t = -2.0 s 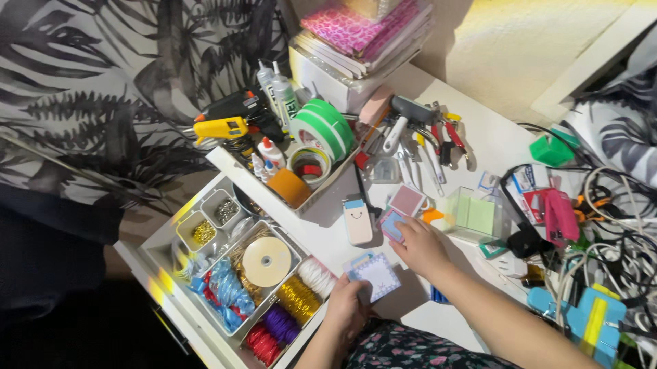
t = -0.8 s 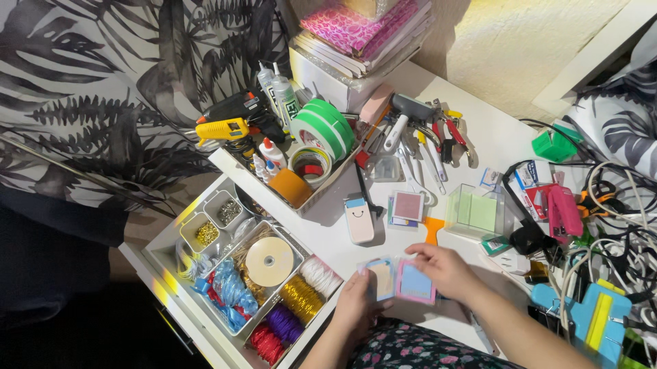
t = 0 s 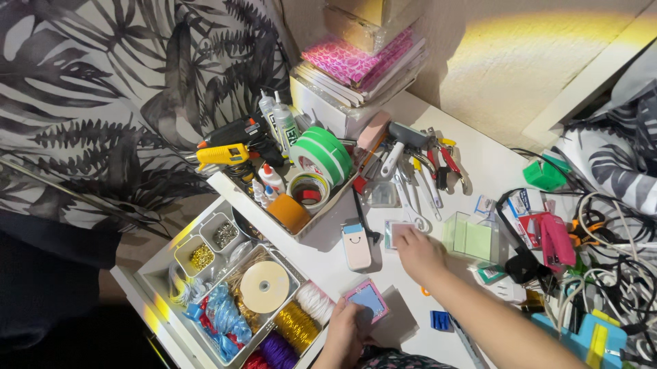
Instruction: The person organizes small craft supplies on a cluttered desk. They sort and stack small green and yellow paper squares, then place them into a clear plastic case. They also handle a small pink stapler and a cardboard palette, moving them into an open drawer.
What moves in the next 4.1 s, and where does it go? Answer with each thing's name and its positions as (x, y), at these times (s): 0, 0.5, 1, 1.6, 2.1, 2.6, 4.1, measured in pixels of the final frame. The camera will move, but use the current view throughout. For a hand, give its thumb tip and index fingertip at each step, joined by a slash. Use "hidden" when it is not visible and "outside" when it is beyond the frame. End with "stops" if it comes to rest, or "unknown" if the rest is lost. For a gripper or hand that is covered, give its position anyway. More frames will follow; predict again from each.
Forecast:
stack of patterned sticky note pads: (364, 304) (373, 313) (367, 316) (391, 311) (395, 304) (412, 286) (474, 237)
mauve sticky note pad: (401, 234) (374, 310) (368, 314) hidden hidden hidden hidden
purple sticky tab pack: (391, 239) (391, 239) (398, 245) (398, 309) (399, 303) (415, 285) (474, 237)
basket of tapes and glue guns: (293, 181) (293, 181) (293, 181) (293, 181) (293, 181) (293, 181) (271, 218)
left hand: (363, 313)/(358, 307) (371, 317)/(370, 302) (361, 325)/(354, 296) (373, 312)/(372, 295) (384, 323)/(384, 300) (386, 310)/(379, 288) (234, 254)/(241, 259)
right hand: (406, 254)/(399, 238) (395, 299)/(378, 297) (406, 258)/(387, 232) (406, 314)/(403, 303) (408, 318)/(405, 298) (426, 293)/(425, 274) (367, 256)/(365, 241)

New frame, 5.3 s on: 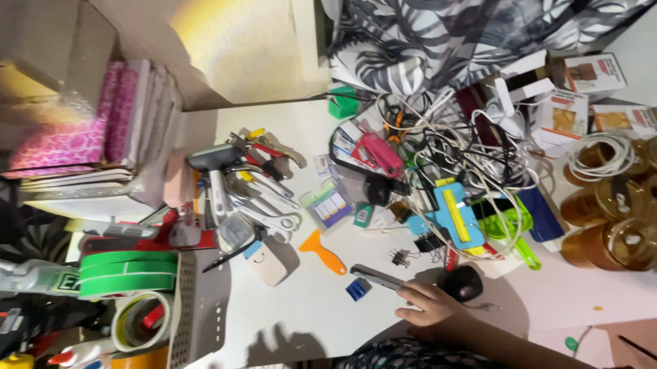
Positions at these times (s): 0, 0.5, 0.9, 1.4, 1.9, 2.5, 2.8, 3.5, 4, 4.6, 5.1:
clear plastic case with green notes: (327, 206) (327, 206) (327, 206) (327, 206) (327, 206) (327, 206) (327, 206) (327, 206) (330, 205) (320, 303) (296, 313)
tangle of cables: (457, 149) (457, 149) (457, 149) (457, 149) (463, 152) (466, 148) (432, 147) (428, 172) stops
grey marker: (380, 278) (369, 258) (376, 258) stops
left hand: (246, 355)/(263, 358) (338, 308)/(321, 290) (335, 305)/(314, 290) (335, 308)/(314, 291) (333, 308)/(314, 293) (338, 307)/(317, 292) (336, 308)/(316, 297) outside outside outside outside
right hand: (410, 325)/(400, 317) (400, 299)/(386, 284) (431, 243)/(427, 214) (428, 250)/(441, 211) (464, 198)/(470, 206) (482, 175)/(481, 158) (440, 183)/(445, 158) (405, 320)/(396, 313) (356, 199)/(359, 199) (347, 298)/(352, 286) (325, 342)/(329, 299)

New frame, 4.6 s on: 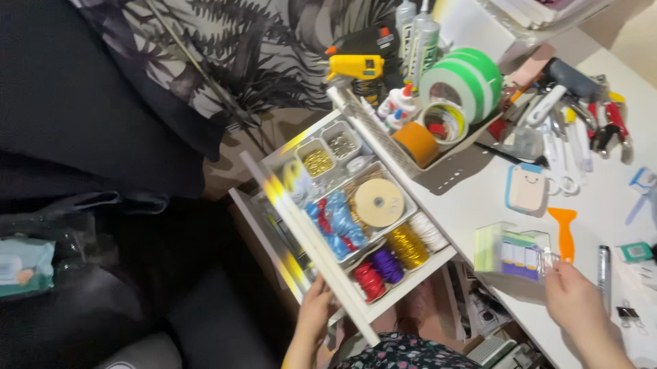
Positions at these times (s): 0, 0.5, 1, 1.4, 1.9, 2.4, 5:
clear plastic case with green notes: (512, 253) (500, 237) (501, 239) (497, 238) (486, 234) (471, 191) (506, 211)
white drawer with ribbons: (351, 220) (381, 193) (394, 195) (391, 183) (386, 175) stops
white drawer with paint pots: (282, 251) (321, 231) stops
long red paper cutter: (523, 104) (523, 104) (523, 104) (523, 104) (523, 104) (523, 104) (508, 130)
left hand: (338, 295)/(331, 271) (389, 263)/(380, 238) (411, 257)/(399, 225) (416, 245)/(413, 213) (477, 272)/(488, 220) (469, 218)/(462, 184) (405, 123)/(384, 118)
right hand: (551, 276)/(551, 275) (521, 277)/(524, 259) (497, 268)/(517, 255) (489, 267)/(511, 259) (479, 275)/(498, 253) (490, 267)/(490, 258) (500, 161)/(491, 152)

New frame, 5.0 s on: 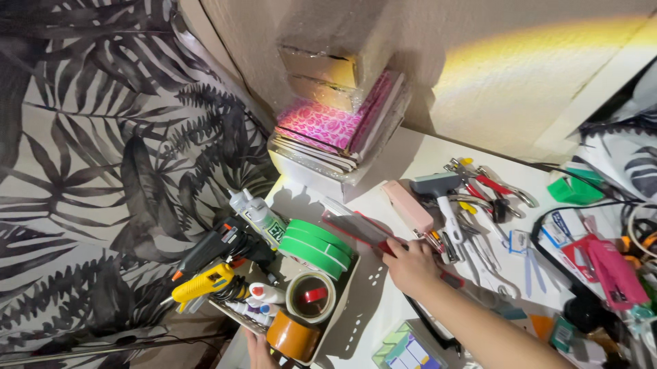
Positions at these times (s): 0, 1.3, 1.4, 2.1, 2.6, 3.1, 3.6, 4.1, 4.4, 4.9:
basket of tapes and glue guns: (287, 289) (300, 252) (303, 246) (299, 272) (280, 219) (289, 217) (284, 245) stops
hot pink stapler: (617, 273) (617, 273) (617, 273) (617, 273) (617, 273) (617, 273) (617, 273) (602, 283) (572, 364) outside
long red paper cutter: (385, 244) (439, 266) stops
left hand: (263, 330)/(252, 317) (327, 310)/(313, 307) (323, 309)/(309, 294) (301, 329)/(290, 346) (310, 270)/(303, 277) (345, 285)/(333, 271) outside outside outside outside
right hand: (396, 271)/(386, 262) (498, 363)/(494, 355) outside/(504, 363) outside outside outside (599, 324)/(597, 303) (618, 316)/(604, 302) outside outside

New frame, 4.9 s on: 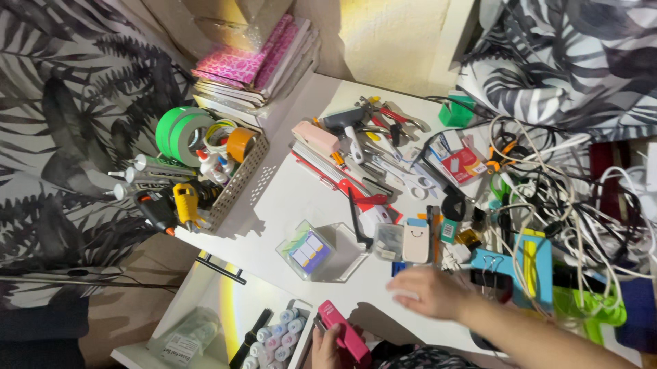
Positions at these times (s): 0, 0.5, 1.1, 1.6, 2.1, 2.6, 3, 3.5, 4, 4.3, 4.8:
clear plastic case with green notes: (308, 250) (308, 250) (308, 250) (308, 250) (308, 250) (308, 250) (308, 250) (308, 250) (309, 231) (319, 226) (363, 209)
hot pink stapler: (344, 332) (325, 315) (305, 295) (302, 282) (281, 328) (299, 318) (334, 284) (343, 277) (353, 275) stops
pale pink stapler: (316, 138) (314, 140) (351, 125) (378, 182) (313, 280) (305, 282) (290, 285) (308, 284) (317, 295) (329, 287) (359, 275)
right hand: (394, 302)/(389, 292) (330, 165)/(330, 145) (356, 150)/(360, 145) (385, 215)/(383, 204) (325, 307)/(333, 286) (322, 307)/(320, 274) (346, 306)/(340, 271) (350, 294)/(348, 267) (320, 274)/(320, 261) (339, 243)/(332, 239) (375, 240)/(372, 227)

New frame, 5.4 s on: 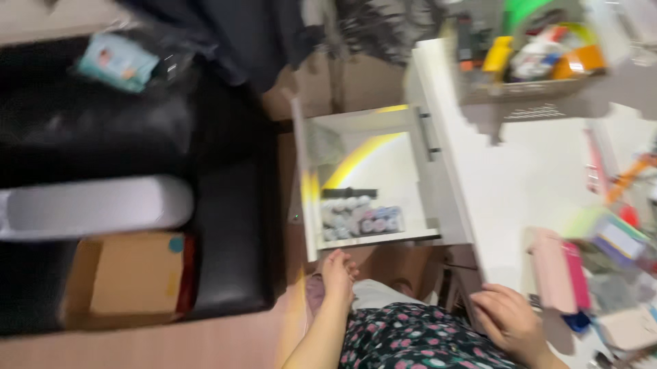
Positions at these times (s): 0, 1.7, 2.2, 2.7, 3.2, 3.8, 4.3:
pale pink stapler: (550, 271) (550, 271) (550, 271) (550, 271) (543, 247) (484, 190) (434, 207)
paint-stained cardboard box lid: (131, 277) (405, 219) (528, 199) (499, 147) (494, 155) (507, 156) (498, 160)
left hand: (342, 261)/(341, 256) (361, 287)/(374, 267) (581, 249)/(568, 192) (410, 208)/(381, 182) (430, 195)/(406, 171) (438, 231)/(406, 202) (436, 230)/(404, 201)
right hand: (479, 315)/(475, 302) (417, 327)/(414, 257) (576, 216)/(574, 198) (588, 160)/(596, 150) (544, 272)/(548, 243) (500, 197)/(494, 171) (518, 219)/(516, 202)

